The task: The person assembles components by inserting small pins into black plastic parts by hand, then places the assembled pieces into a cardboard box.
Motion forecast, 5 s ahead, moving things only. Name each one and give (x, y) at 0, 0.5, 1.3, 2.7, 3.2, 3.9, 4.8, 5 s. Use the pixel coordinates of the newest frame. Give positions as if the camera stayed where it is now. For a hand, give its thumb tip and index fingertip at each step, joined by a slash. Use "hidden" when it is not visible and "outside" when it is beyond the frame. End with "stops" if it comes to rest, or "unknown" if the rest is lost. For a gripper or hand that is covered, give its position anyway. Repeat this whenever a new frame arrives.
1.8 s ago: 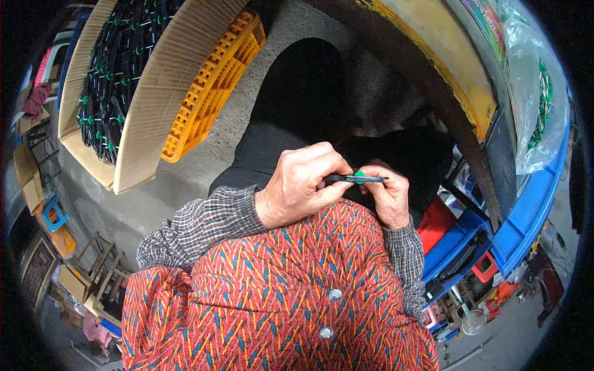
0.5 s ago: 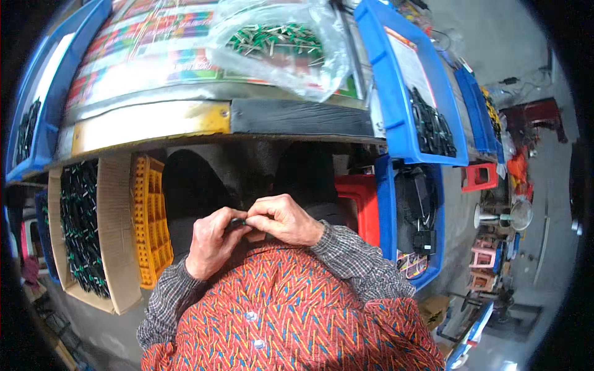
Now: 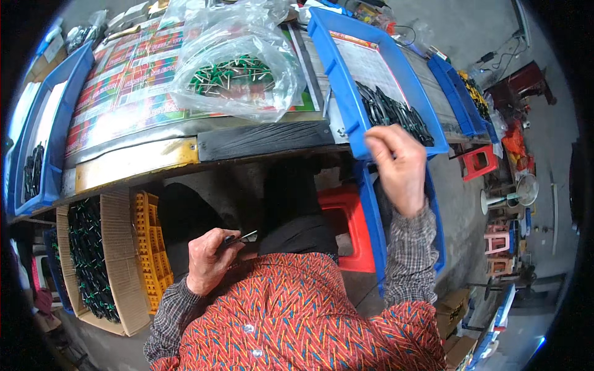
black plastic lever with round end: (226, 244) (235, 242) (230, 244) (232, 239) (238, 237) (242, 234) stops
metal pin with green disc: (243, 237) (253, 237) (248, 239) (246, 238) (250, 235) (252, 231) stops
black plastic lever with round end: hidden hidden (417, 114) (296, 203) (284, 213) (277, 215) stops
left hand: (240, 246)/(237, 236) (247, 246)/(243, 237) (243, 246)/(239, 237) (247, 244)/(242, 232) (253, 242)/(247, 230) stops
right hand: (371, 141)/(371, 137) (413, 133)/(422, 133) (421, 125)/(425, 128) (291, 216)/(289, 208) (285, 219)/(277, 214) (276, 223)/(270, 217) stops

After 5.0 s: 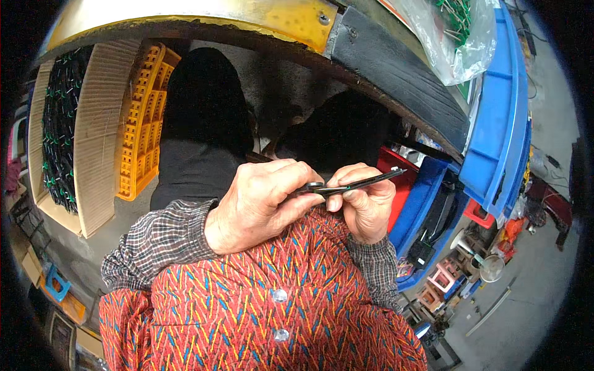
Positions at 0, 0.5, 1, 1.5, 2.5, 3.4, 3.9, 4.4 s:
black plastic lever with round end: (356, 185) (351, 187) (349, 184) (347, 184) (345, 183) (332, 179) (328, 193) (337, 187)
left hand: (314, 201)/(314, 185) (310, 204)/(310, 188) (311, 201)/(310, 184) (309, 200)/(310, 185) (309, 198)/(307, 185) (294, 206)/(308, 192) (298, 209)/(310, 200) (299, 197)/(305, 186)
right hand: (349, 195)/(342, 181) (337, 192)/(339, 178) (342, 192)/(339, 179) (340, 192)/(335, 180) (333, 189)/(334, 177) (327, 191)/(322, 186) (333, 193)/(330, 170) (347, 184)/(327, 172)

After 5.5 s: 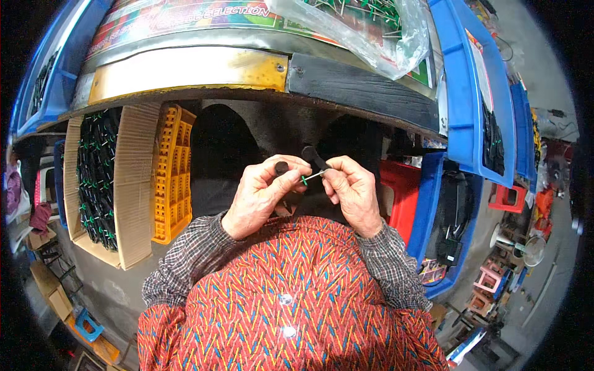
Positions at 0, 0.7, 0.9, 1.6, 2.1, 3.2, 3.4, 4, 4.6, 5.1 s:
black plastic lever with round end: (282, 173) (280, 174) (284, 175) (284, 187) (283, 187) (291, 171) (290, 166) (284, 178) (277, 179) (277, 183)
metal pin with green disc: (304, 179) (304, 175) (306, 173) (305, 174) (298, 176) (300, 175) (300, 176) (292, 177) (285, 176) (286, 179)
black plastic lever with round end: (320, 164) (317, 154) (319, 151) (317, 152) (309, 158) (305, 168) (305, 169) (296, 171) stops
left hand: (296, 173)/(304, 172) (296, 168)/(306, 146) (299, 169)/(305, 141) (297, 154)/(304, 124) (265, 138)/(296, 136) (273, 141)/(288, 142) (291, 171)/(291, 159) (283, 168)/(287, 158) (275, 151)/(280, 157) (280, 155)/(285, 160)
right hand: (325, 172)/(321, 174) (287, 211)/(326, 143) (290, 206)/(327, 136) (295, 201)/(323, 146) (292, 200)/(314, 155) (294, 190)/(310, 184) (291, 191)/(299, 179) (301, 180)/(297, 192) (294, 179)/(288, 188) (291, 177)/(289, 182)

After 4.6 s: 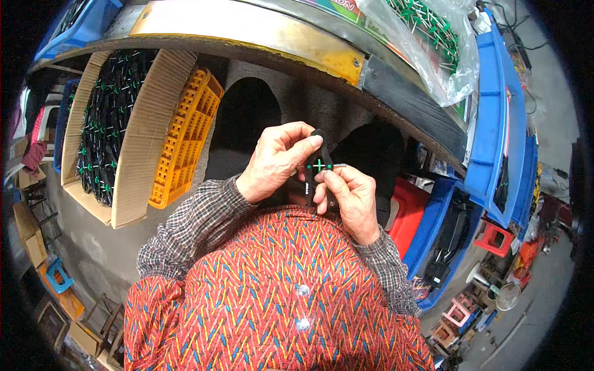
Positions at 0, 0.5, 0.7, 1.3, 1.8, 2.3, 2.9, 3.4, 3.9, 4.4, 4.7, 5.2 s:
black plastic lever with round end: (311, 168) (311, 171) (311, 171) (311, 174) (310, 174) (310, 175) (310, 175) (310, 175) (303, 169) (173, 132) (93, 109) (91, 166)
metal pin with green disc: (319, 166) (320, 169) (320, 170) (318, 172) (317, 172) (317, 173) (318, 171) (318, 170) (311, 162) (177, 124) hidden hidden
black plastic lever with round end: (327, 163) (328, 166) (328, 167) (327, 168) (325, 168) (324, 169) (322, 168) (322, 168) (312, 168) (178, 133) (97, 109) (94, 166)
left hand: (317, 140)/(319, 146) (322, 145)/(322, 151) (321, 146)/(323, 151) (322, 148)/(324, 152) (322, 149)/(323, 154) (321, 148)/(323, 153) (319, 148)/(321, 153) (318, 148)/(321, 153) (314, 140)/(314, 145) (176, 102)/(176, 99) (101, 109)/(99, 104) (92, 156)/(92, 154)
right hand: (328, 171)/(318, 179) (325, 169)/(320, 173) (321, 171)/(317, 169) (318, 176)/(317, 174) (317, 174)/(315, 174) (316, 180)/(315, 174) (310, 179)/(309, 170) (311, 177)/(310, 172) (324, 171)/(322, 166) (320, 169)/(318, 167) (315, 169)/(313, 167) (313, 167)/(311, 168)

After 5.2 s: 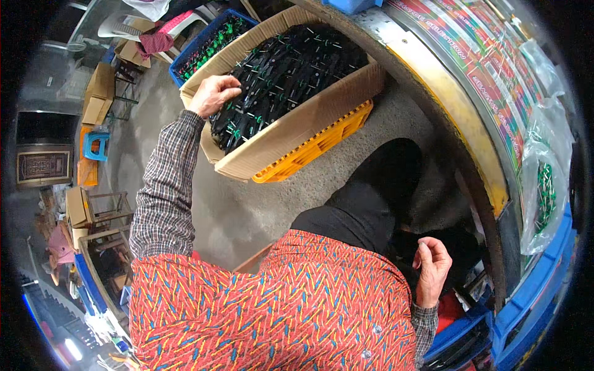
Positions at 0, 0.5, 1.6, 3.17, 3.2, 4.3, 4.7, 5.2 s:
black plastic lever with round end: hidden hidden hidden outside outside (468, 95) (476, 142) (467, 203)
metal pin with green disc: hidden hidden hidden hidden hidden hidden (540, 204) (482, 235)
left hand: (237, 92)/(236, 90) (228, 115)/(229, 106) outside outside outside (469, 96)/(472, 94) (479, 146)/(478, 146) (471, 214)/(476, 204)
right hand: (423, 243)/(419, 243) (418, 243)/(415, 242) (419, 242)/(417, 242) (494, 251)/(498, 248) (502, 252)/(506, 249) (533, 191)/(534, 196) (538, 217)/(541, 220) (482, 250)/(490, 250)

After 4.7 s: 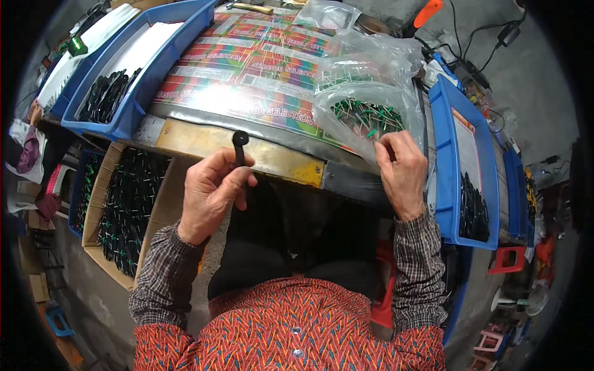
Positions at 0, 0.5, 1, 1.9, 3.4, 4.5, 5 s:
black plastic lever with round end: (242, 167) (285, 205) (282, 225) (281, 230) (282, 234) (278, 250) (267, 252)
metal pin with green disc: (372, 134) (321, 214) (311, 230) (310, 235) (312, 236) (306, 251) (296, 262)
left hand: (245, 168)/(249, 165) (293, 210)/(296, 197) (292, 227)/(290, 227) (291, 233)/(290, 235) (291, 237)/(291, 239) (277, 252)/(275, 246) (269, 257)/(273, 250)
right hand: (379, 145)/(385, 145) (333, 223)/(338, 218) (324, 229)/(327, 235) (319, 237)/(324, 238) (317, 240)/(318, 237) (299, 258)/(307, 248) (289, 271)/(298, 259)

